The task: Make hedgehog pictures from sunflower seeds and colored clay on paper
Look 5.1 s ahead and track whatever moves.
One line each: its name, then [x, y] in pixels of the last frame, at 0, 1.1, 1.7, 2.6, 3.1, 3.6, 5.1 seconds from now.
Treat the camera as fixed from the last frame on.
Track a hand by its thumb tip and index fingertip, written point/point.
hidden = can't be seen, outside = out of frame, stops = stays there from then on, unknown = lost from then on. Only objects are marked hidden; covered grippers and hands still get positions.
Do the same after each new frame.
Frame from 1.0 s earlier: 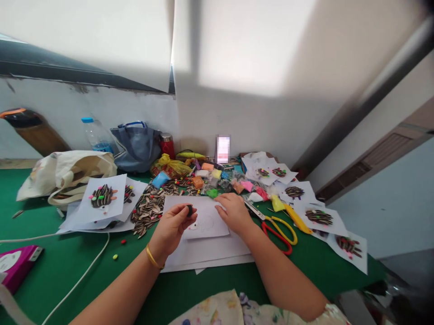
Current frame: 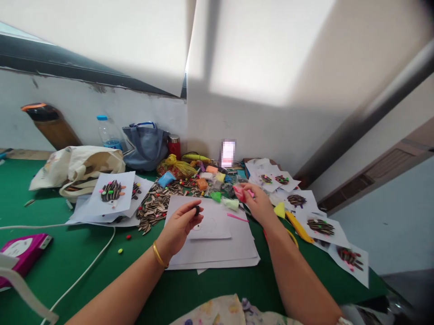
small bag of red clay: [240, 192] [204, 219] [202, 221] [204, 224] [208, 224] [226, 209] [268, 205]
piece of red clay: hidden hidden hidden hidden [204, 224] [189, 209] [201, 215]
left hand: [198, 209]/[199, 202] [207, 222]/[201, 220] [201, 220]/[199, 226] [204, 226]/[200, 232] [205, 220]/[201, 231] [189, 204]/[193, 213] [202, 218]/[205, 212]
right hand: [247, 192]/[242, 191] [206, 221]/[202, 217] [206, 221]/[204, 222] [204, 226]/[208, 230] [202, 230]/[211, 233] [223, 210]/[222, 205] [203, 221]/[198, 218]

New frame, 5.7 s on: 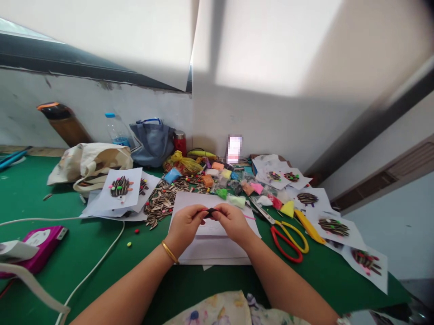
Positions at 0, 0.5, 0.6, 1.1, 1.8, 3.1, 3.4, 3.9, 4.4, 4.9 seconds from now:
dark clay lump: [210, 213] [207, 216] [207, 213] [207, 221] [209, 216] [213, 216] [209, 212] [213, 214] [214, 218] [205, 206]
piece of red clay: [205, 214] [210, 210] [211, 209] [210, 215] [210, 213] [213, 214] [209, 211] [213, 214] [214, 217] hidden
left hand: [207, 212]/[210, 211] [205, 211]/[206, 211] [206, 209]/[206, 209] [209, 214]/[211, 212] [211, 216]/[210, 209] [213, 213]/[212, 213] [207, 208]/[205, 210] [214, 214]/[214, 209] [212, 215]/[212, 216] [202, 203]/[203, 206]
right hand: [212, 213]/[210, 215] [212, 216]/[211, 217] [210, 218]/[211, 211] [212, 216]/[212, 215] [211, 216]/[209, 216] [205, 223]/[209, 218] [216, 212]/[214, 209] [212, 215]/[215, 213] [210, 218]/[210, 218] [219, 210]/[221, 204]

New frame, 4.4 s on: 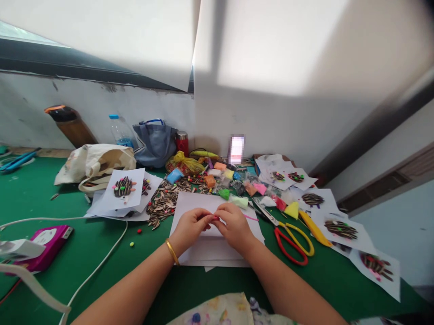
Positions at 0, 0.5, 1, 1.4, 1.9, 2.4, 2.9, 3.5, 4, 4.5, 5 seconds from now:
dark clay lump: [216, 218] [207, 207] [214, 217] [211, 216] [211, 217] [214, 213] [212, 214] [213, 210] [212, 214] [214, 212] [217, 219]
left hand: [214, 216]/[214, 216] [204, 204]/[204, 207] [217, 220]/[216, 219] [215, 217]/[213, 218] [210, 209]/[211, 212] [216, 213]/[219, 219] [214, 214]/[210, 213] [209, 207]/[206, 209] [215, 215]/[211, 214] [212, 211]/[209, 213] [216, 215]/[218, 216]
right hand: [212, 219]/[212, 219] [220, 211]/[223, 204] [211, 221]/[213, 221] [216, 215]/[213, 217] [215, 216]/[217, 214] [213, 216]/[213, 211] [213, 217]/[213, 216] [221, 210]/[222, 207] [212, 223]/[216, 217] [218, 213]/[215, 208] [213, 221]/[216, 216]

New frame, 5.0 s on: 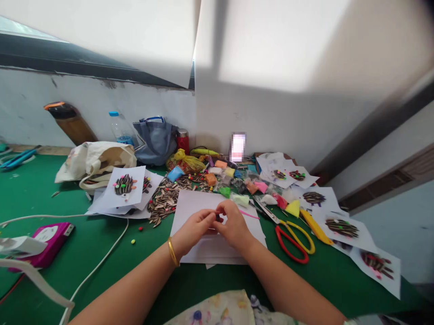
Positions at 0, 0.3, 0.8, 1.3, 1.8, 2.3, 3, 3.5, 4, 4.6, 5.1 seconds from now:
dark clay lump: [218, 217] [214, 218] [211, 209] [215, 213] [215, 210] [216, 210] [213, 210] [217, 212] [215, 213] [217, 212] [215, 215]
left hand: [217, 213]/[220, 214] [215, 211]/[210, 199] [206, 202]/[206, 207] [216, 211]/[215, 207] [214, 212]/[214, 210] [213, 210]/[214, 205] [210, 206]/[207, 208] [221, 218]/[220, 208] [218, 215]/[214, 213] [217, 214]/[218, 208] [217, 214]/[214, 212]
right hand: [214, 219]/[217, 214] [210, 224]/[209, 213] [218, 212]/[215, 209] [212, 222]/[214, 209] [213, 216]/[210, 218] [217, 214]/[218, 218] [220, 211]/[218, 211] [216, 215]/[218, 207] [214, 216]/[211, 212] [217, 215]/[220, 212] [213, 218]/[212, 212]

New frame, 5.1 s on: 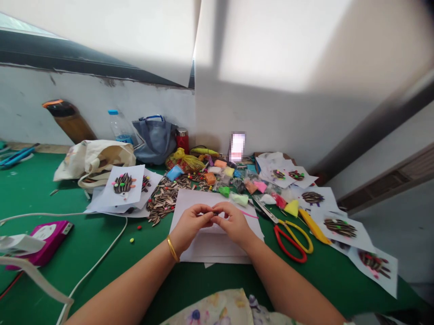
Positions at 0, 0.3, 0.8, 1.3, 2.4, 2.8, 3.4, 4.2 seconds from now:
left hand: [216, 213]/[213, 211] [207, 203]/[204, 205] [215, 213]/[211, 207] [216, 219]/[215, 204] unknown
right hand: [212, 217]/[211, 211] [222, 207]/[220, 207] [208, 223]/[208, 206] [217, 210]/[214, 205] [184, 256]/[186, 214] [183, 274]/[184, 218] [186, 287]/[181, 227] [192, 264]/[190, 215]

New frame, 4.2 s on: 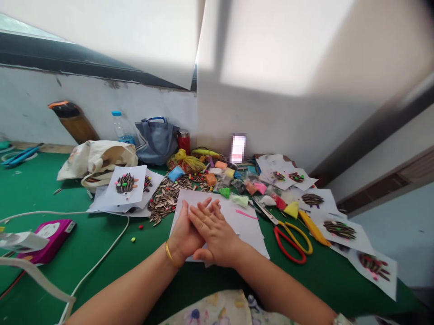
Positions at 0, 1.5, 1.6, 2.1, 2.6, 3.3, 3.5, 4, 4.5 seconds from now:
left hand: [185, 199]/[208, 196] [216, 217]/[215, 206] [215, 216]/[216, 212] [214, 215]/[213, 206] [211, 211]/[212, 204] [212, 213]/[213, 204] [210, 212]/[211, 212] [214, 215]/[214, 212] [213, 214]/[213, 211]
right hand: [192, 263]/[191, 216] [213, 217]/[212, 218] [212, 219]/[211, 220] [213, 217]/[211, 219] [213, 215]/[209, 217] [215, 215]/[212, 217] [212, 219]/[209, 215] [212, 218]/[209, 218] [213, 220]/[210, 224]

